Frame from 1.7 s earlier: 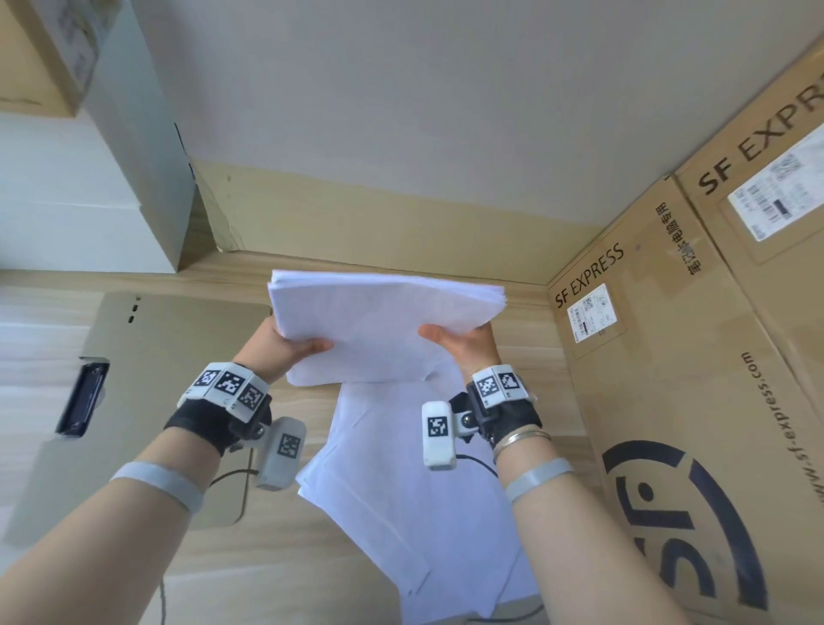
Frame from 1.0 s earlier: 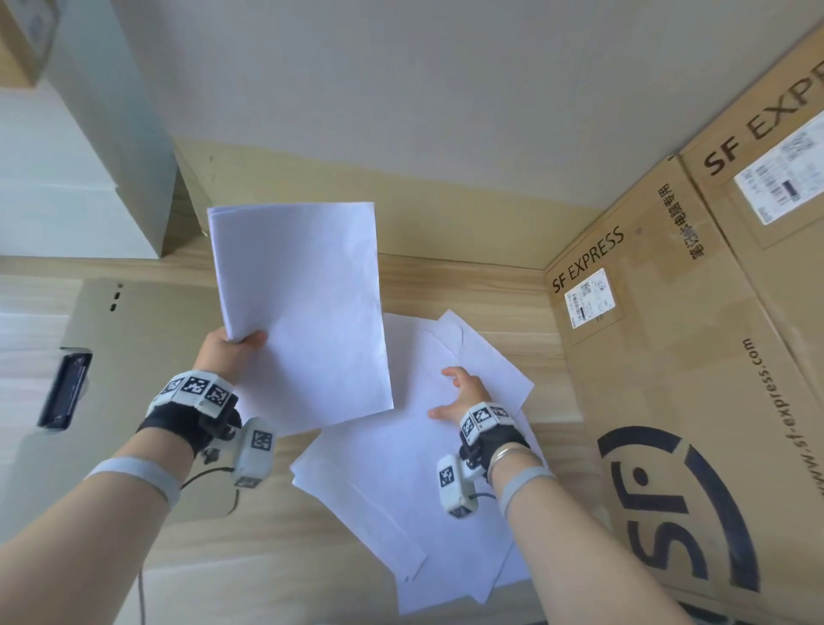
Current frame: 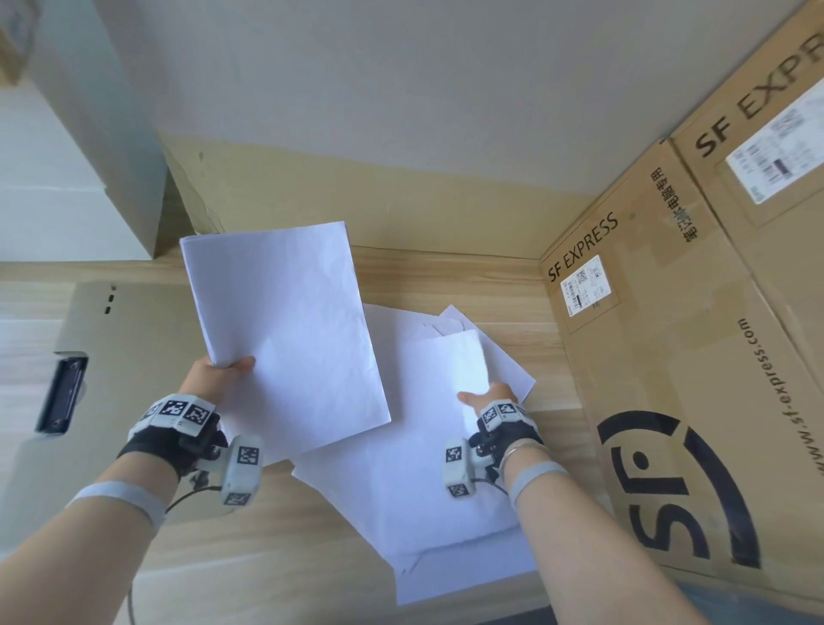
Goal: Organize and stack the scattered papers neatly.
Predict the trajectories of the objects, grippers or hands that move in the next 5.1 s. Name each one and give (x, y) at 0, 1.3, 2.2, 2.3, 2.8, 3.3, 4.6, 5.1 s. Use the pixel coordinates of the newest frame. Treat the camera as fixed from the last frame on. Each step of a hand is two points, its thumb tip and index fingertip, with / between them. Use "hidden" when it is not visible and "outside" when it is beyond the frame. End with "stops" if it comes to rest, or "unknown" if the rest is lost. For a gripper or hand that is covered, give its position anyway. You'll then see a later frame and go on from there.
stack of white paper: (288, 338) (307, 358) (263, 356) (261, 356) (273, 354) (285, 362) (324, 362) (336, 359)
loose white paper sheets: (431, 438) (407, 357) hidden hidden hidden hidden hidden hidden
loose white paper sheets: hidden (374, 494) (384, 439) (383, 438) (390, 435) (439, 339) hidden hidden
loose white paper sheets: (500, 366) (500, 366) (500, 366) (500, 366) (500, 366) hidden (470, 379) (468, 391)
left hand: (250, 361)/(239, 364) (276, 373)/(260, 384) (212, 372)/(212, 365) (211, 371)/(212, 364) (225, 368)/(228, 358) (238, 375)/(240, 369) (277, 384)/(275, 370) (289, 380)/(288, 365)
right hand: (461, 396)/(489, 392) (462, 311)/(458, 306) (379, 397)/(352, 352) (384, 401)/(351, 352) (391, 394)/(377, 353) (481, 304)/(485, 293) (414, 393)/(448, 355) (464, 408)/(477, 417)

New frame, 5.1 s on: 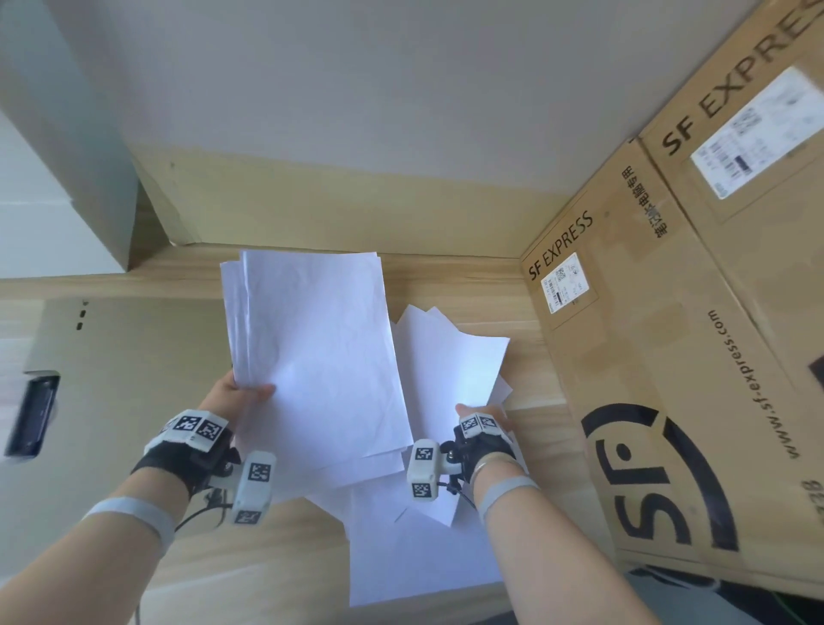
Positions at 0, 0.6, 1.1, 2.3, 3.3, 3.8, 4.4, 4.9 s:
stack of white paper: (319, 366) (307, 368) (302, 367) (344, 296) (272, 322) (268, 332) (271, 343) (316, 353)
loose white paper sheets: (451, 393) (451, 373) (469, 312) hidden hidden hidden hidden hidden
white paper sheet: hidden hidden hidden (345, 422) (345, 422) (369, 416) (430, 298) (315, 350)
left hand: (271, 389)/(270, 375) (259, 394)/(256, 377) (252, 392)/(251, 380) (308, 298)/(287, 264) (233, 360)/(230, 358) (234, 373)/(227, 372) (237, 385)/(226, 386) (261, 402)/(276, 392)
right hand: (450, 409)/(463, 417) (494, 364)/(493, 369) (525, 290)/(523, 292) (379, 285)/(406, 248) (395, 384)/(405, 340) (408, 380)/(419, 352) (484, 304)/(482, 309) (379, 351)/(383, 346)

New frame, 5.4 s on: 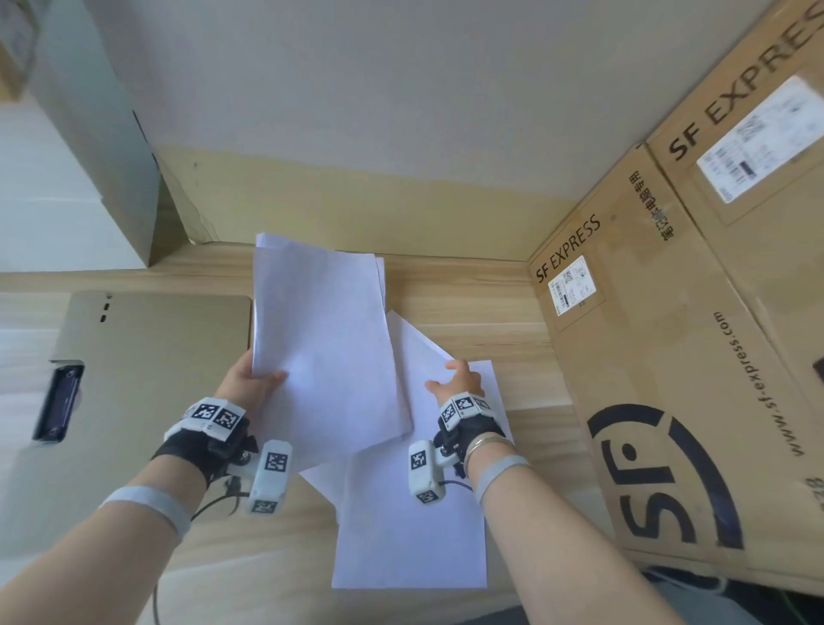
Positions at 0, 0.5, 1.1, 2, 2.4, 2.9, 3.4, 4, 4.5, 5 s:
stack of white paper: (327, 350) (315, 353) (313, 352) (310, 356) (318, 356) (350, 364) (322, 348) (308, 350) (325, 337) (324, 343)
white paper sheet: (412, 503) (414, 491) (415, 443) (423, 333) (384, 338) (363, 366) hidden hidden hidden hidden
loose white paper sheets: (425, 374) (425, 374) (425, 374) (425, 374) (425, 374) (425, 374) (425, 374) (431, 368) (456, 383) (445, 369)
left hand: (285, 376)/(284, 350) (275, 377)/(268, 352) (271, 375)/(265, 352) (280, 377)/(278, 349) (292, 376)/(290, 348) (299, 382)/(302, 350) (276, 368)/(274, 349) (267, 372)/(265, 351) (287, 358)/(281, 339) (286, 362)/(282, 341)
right hand: (429, 381)/(444, 366) (439, 417)/(480, 377) (448, 386)/(480, 347) (464, 276)/(459, 278) (446, 278)/(443, 291) (405, 307)/(428, 292) (416, 315)/(417, 312) (453, 376)/(485, 349) (510, 427)/(509, 430) (430, 359)/(442, 318)

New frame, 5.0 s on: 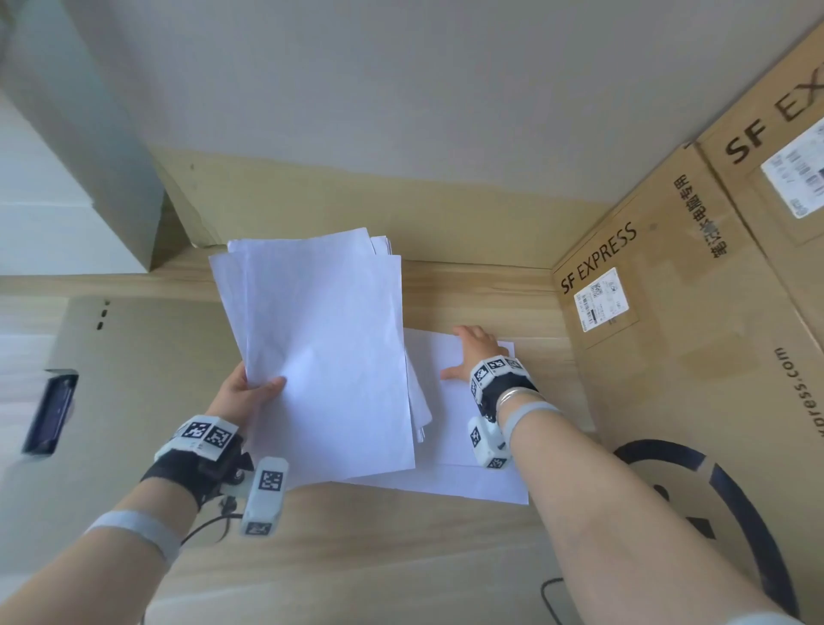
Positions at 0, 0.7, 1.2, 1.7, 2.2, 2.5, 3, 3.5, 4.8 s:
stack of white paper: (324, 358) (329, 354) (325, 363) (311, 369) (308, 365) (364, 356) (362, 287) (364, 305) (362, 310)
loose white paper sheets: (444, 419) (449, 418) (447, 432) (442, 422) (468, 320) (377, 349) hidden hidden hidden
left hand: (282, 379)/(281, 356) (286, 373)/(286, 353) (281, 382)/(282, 363) (268, 389)/(268, 366) (266, 388)/(264, 368) (301, 381)/(301, 363) (312, 316)/(300, 292) (295, 246)/(277, 202) (324, 324)/(314, 286)
right hand: (439, 377)/(454, 332) (447, 373)/(459, 358) (451, 396)/(458, 380) (466, 380)/(469, 364) (537, 316)/(533, 311) (446, 351)/(441, 343) (438, 310)/(437, 295) (408, 307)/(443, 253) (404, 291)/(443, 240)

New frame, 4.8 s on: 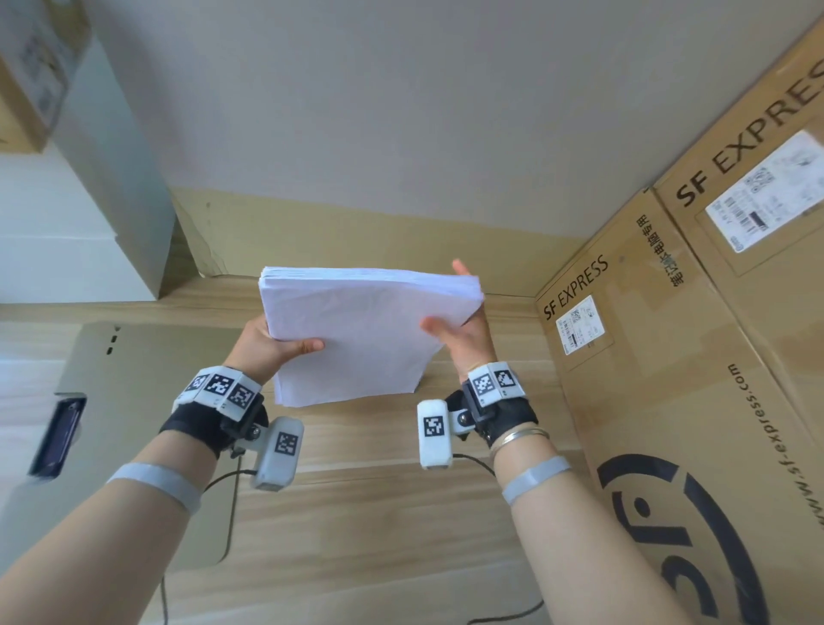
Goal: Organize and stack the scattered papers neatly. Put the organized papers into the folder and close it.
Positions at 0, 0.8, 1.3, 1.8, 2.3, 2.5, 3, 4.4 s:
stack of white paper: (364, 332) (369, 323) (359, 355) (366, 391) (403, 408) (429, 405) (438, 397) (377, 420)
tan folder with black clip: (135, 438) (135, 438) (135, 438) (146, 434) (266, 416) (308, 413) (321, 414) (244, 416)
left hand: (333, 344)/(321, 311) (328, 358)/(311, 337) (323, 375)/(302, 360) (149, 450)/(136, 420) (249, 442)/(252, 416) (275, 440)/(284, 412) (258, 533)/(308, 455) (184, 522)/(195, 546)
right hand: (402, 315)/(436, 270) (394, 362)/(406, 349) (400, 373)/(407, 367) (401, 413)/(411, 407) (436, 436)/(447, 427) (458, 435)/(466, 429) (463, 426)/(471, 419) (410, 440)/(416, 433)

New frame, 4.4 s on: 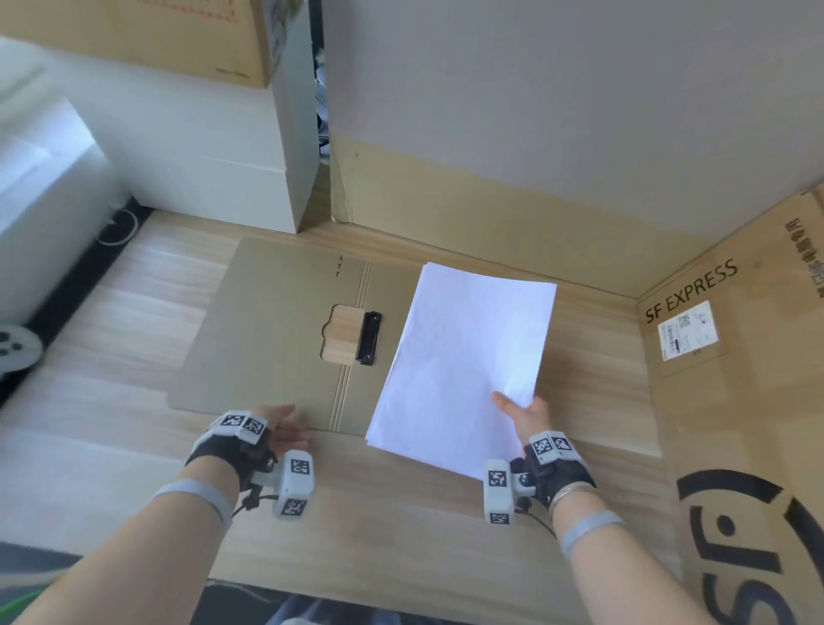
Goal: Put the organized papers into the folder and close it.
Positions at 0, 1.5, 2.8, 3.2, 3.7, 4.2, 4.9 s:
stack of white paper: (466, 367) (424, 341) (429, 355) (429, 355) (429, 355) (429, 355) hidden
tan folder with black clip: (350, 341) (350, 341) (350, 341) (351, 349) (351, 340) (434, 347) (437, 357)
left hand: (295, 409)/(301, 430) (364, 325)/(375, 319) (376, 336)/(375, 320) (261, 339)/(249, 327) (206, 303)/(231, 284) (480, 333)/(487, 336) (406, 352)/(414, 332)
right hand: (491, 395)/(496, 393) (458, 363)/(462, 359) (492, 355)/(490, 373) (497, 371)/(492, 377) (494, 373)/(488, 377) (519, 374)/(515, 383) (497, 396)/(487, 392)

